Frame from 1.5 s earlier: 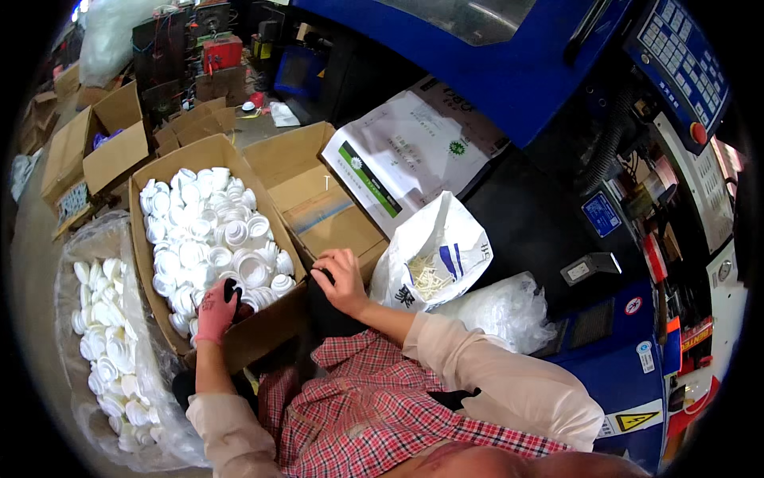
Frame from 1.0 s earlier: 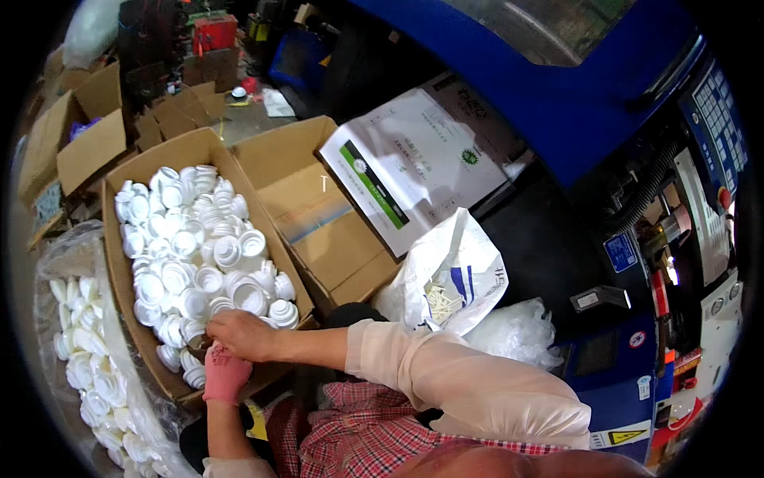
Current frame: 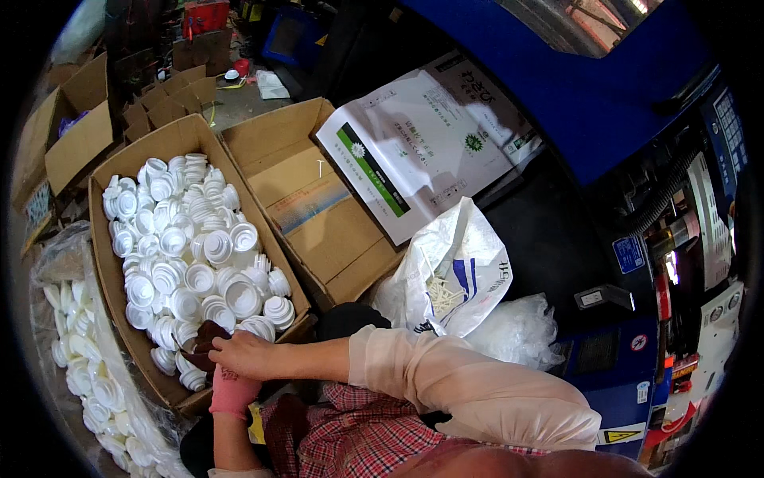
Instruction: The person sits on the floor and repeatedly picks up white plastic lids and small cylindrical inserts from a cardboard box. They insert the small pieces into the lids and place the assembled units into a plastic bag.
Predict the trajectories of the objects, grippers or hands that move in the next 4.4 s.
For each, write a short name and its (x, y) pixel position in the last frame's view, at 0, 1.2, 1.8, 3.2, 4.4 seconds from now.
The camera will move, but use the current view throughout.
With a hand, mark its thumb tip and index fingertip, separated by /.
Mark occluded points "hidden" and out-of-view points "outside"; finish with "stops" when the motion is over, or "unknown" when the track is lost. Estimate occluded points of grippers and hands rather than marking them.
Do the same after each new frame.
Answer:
brown cloth: (204, 344) (205, 344) (203, 347) (217, 354) (217, 354)
wide white plastic lid: hidden hidden (422, 218) (346, 209) (158, 348)
left hand: (255, 368)/(252, 352) (258, 371)/(254, 354) (261, 361)/(251, 346) (269, 372)/(253, 348) (216, 341)/(206, 329)
right hand: (228, 365)/(221, 357) (226, 368)/(223, 362) (234, 345)/(223, 336) (345, 219)/(350, 194) (191, 315)/(176, 274)

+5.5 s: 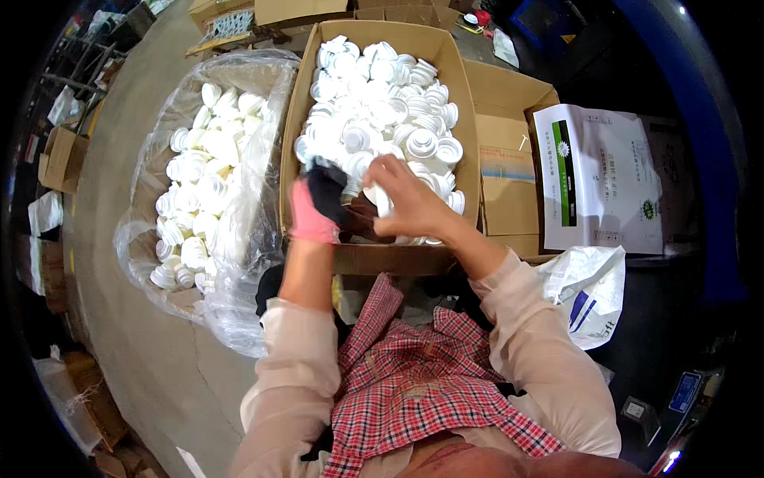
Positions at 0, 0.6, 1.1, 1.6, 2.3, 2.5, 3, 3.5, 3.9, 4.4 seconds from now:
wide white plastic lid: (378, 200) hidden hidden (301, 175) (309, 168) (326, 158) (369, 170) (359, 170) (347, 170) (376, 174)
white stepped plastic insert: hidden hidden hidden hidden (403, 161) (408, 144) (397, 172) (392, 174) (388, 174) (404, 180)
left hand: (334, 173)/(330, 170) (387, 171)/(394, 164) (360, 157)/(373, 155) (288, 152)/(349, 137) (375, 181)/(362, 148) (373, 174)/(355, 143) (391, 186)/(376, 140) (386, 180)/(372, 138) (366, 168)/(369, 130) (408, 199)/(390, 139)
right hand: (381, 221)/(371, 183) (563, 238)/(566, 234) (440, 209)/(436, 197) (404, 166)/(402, 149) (409, 194)/(407, 154) (407, 177)/(421, 114) (389, 205)/(398, 146) (384, 208)/(396, 150) (380, 209)/(394, 150) (429, 150)/(407, 144)

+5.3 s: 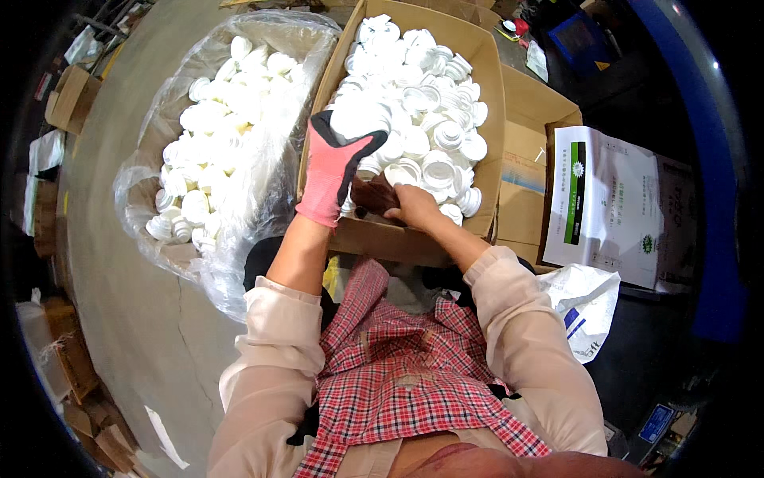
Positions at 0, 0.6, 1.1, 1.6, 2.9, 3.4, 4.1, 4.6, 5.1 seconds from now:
brown cloth: (374, 196) (423, 155) (430, 168) (395, 169) (388, 161) (386, 196) (386, 205) (378, 190) (378, 190)
wide white plastic lid: (358, 122) (394, 158) (392, 128) (384, 128) (356, 120) (375, 126) (387, 152) hidden hidden
white stepped plastic insert: (362, 117) (399, 158) (399, 124) (389, 126) (360, 116) (381, 122) (392, 148) hidden hidden
left hand: (373, 138)/(341, 112) (413, 186)/(390, 141) (391, 147)/(387, 122) (378, 145)/(389, 124) (364, 139)/(367, 122) (371, 142)/(379, 124) (380, 156)/(385, 138) (279, 134)/(303, 121) (346, 135)/(357, 124)
right hand: (390, 211)/(399, 198) (433, 164)/(421, 150) (451, 164)/(438, 149) (403, 184)/(392, 167) (392, 175)/(375, 160) (378, 187)/(412, 110) (387, 196)/(412, 120) (416, 170)/(417, 154) (424, 171)/(427, 170)

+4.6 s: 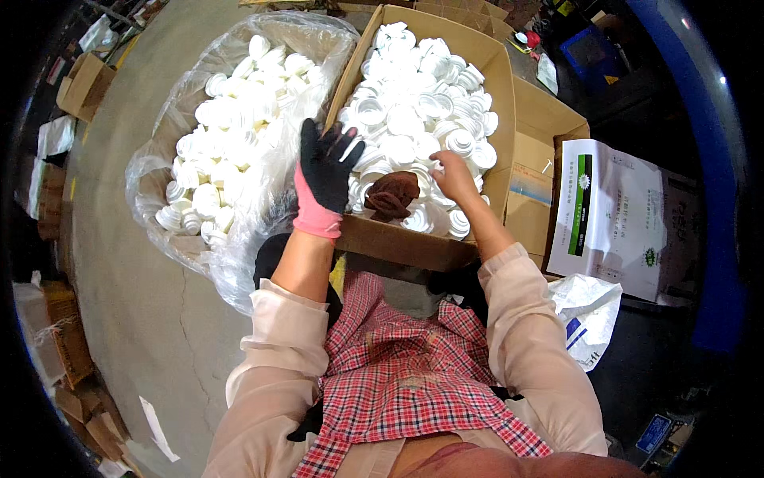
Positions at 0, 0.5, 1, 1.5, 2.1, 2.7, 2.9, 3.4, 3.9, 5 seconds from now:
brown cloth: (392, 195) (392, 195) (390, 190) (392, 171) (410, 172) (440, 166) (404, 176) (368, 194) stops
wide white plastic lid: hidden hidden (365, 134) (355, 136) (395, 148) (410, 158) (367, 138) (364, 133) (387, 147) (416, 150)
left hand: (299, 132)/(323, 121) (366, 137)/(375, 128) (344, 124)/(370, 112) (326, 119)/(363, 116) (361, 117)/(404, 124) (414, 160)/(416, 127) (373, 146)/(356, 117) (313, 111)/(378, 100) (411, 162)/(397, 117) (435, 167)/(424, 131)
right hand: (429, 176)/(430, 160) (436, 177)/(440, 176) (407, 169)/(426, 153) (422, 165)/(417, 153) (407, 194)/(400, 182) (427, 157)/(432, 146) (389, 177)/(395, 164) (459, 177)/(460, 174) (440, 176)/(447, 142) (425, 192)/(439, 141)

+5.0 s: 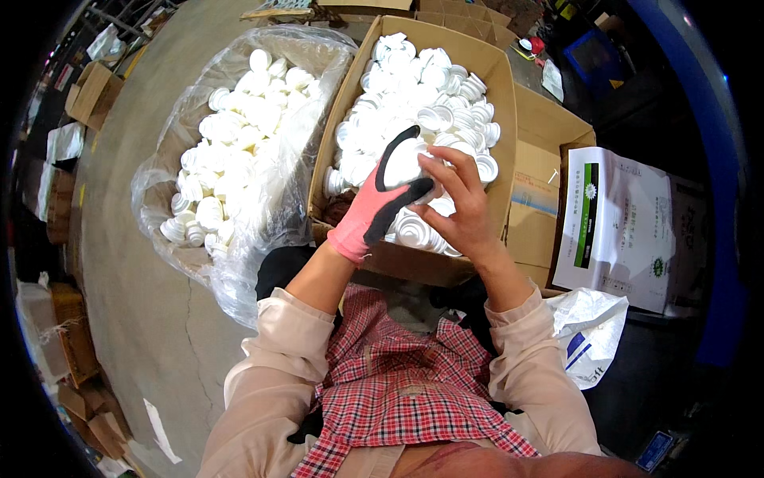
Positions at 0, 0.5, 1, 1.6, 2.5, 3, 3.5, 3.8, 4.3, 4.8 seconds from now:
wide white plastic lid: (405, 166) (434, 176) (401, 153) hidden hidden hidden hidden hidden hidden hidden
white stepped plastic insert: (427, 171) (444, 178) (407, 152) hidden hidden hidden hidden hidden hidden hidden
left hand: (423, 184)/(414, 146) (423, 198)/(407, 165) (368, 144)/(404, 143) (308, 137)/(330, 125) (374, 142)/(394, 138) (360, 142)/(375, 137) (355, 137)/(366, 129) (361, 133)/(371, 127) (384, 169)/(381, 137) (416, 238)/(452, 215)
right hand: (414, 210)/(426, 158) (467, 145)/(448, 159) (486, 144)/(438, 137) (421, 211)/(424, 191) (459, 202)/(462, 181) (427, 255)/(430, 241) (419, 248)/(419, 231) (416, 247)/(416, 229) (412, 248)/(411, 231) (410, 243)/(406, 226)

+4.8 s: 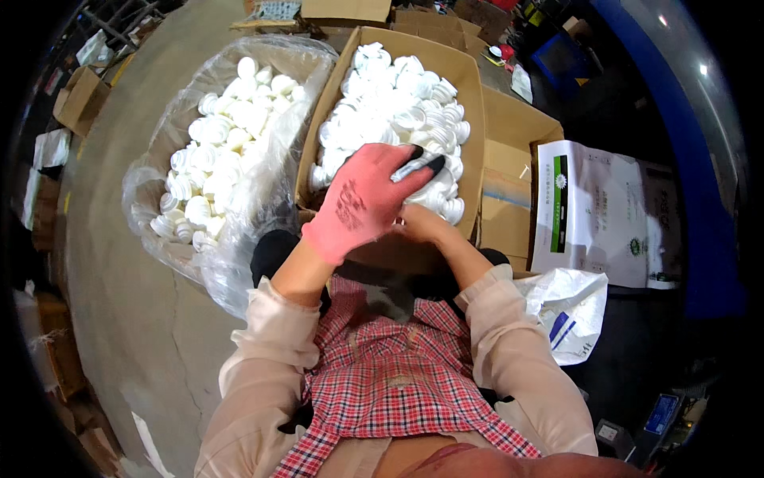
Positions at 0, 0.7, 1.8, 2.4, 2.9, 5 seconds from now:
wide white plastic lid: hidden (616, 287) (520, 257) (507, 247) (483, 152) (549, 141)
wide white plastic lid: hidden (602, 288) (507, 256) (498, 257) (454, 153) hidden
thin white plastic sprue: hidden hidden hidden (490, 273) (453, 200) (486, 189)
left hand: (398, 198)/(427, 173) (513, 422)/(543, 384) (392, 175)/(401, 158) (397, 191)/(410, 169) (408, 181)/(411, 152) (370, 159)/(374, 142)
right hand: (391, 229)/(388, 215) (399, 219)/(399, 204) (500, 251)/(505, 246) (498, 256)/(500, 261) (494, 165)/(486, 162) (499, 173)/(494, 177)

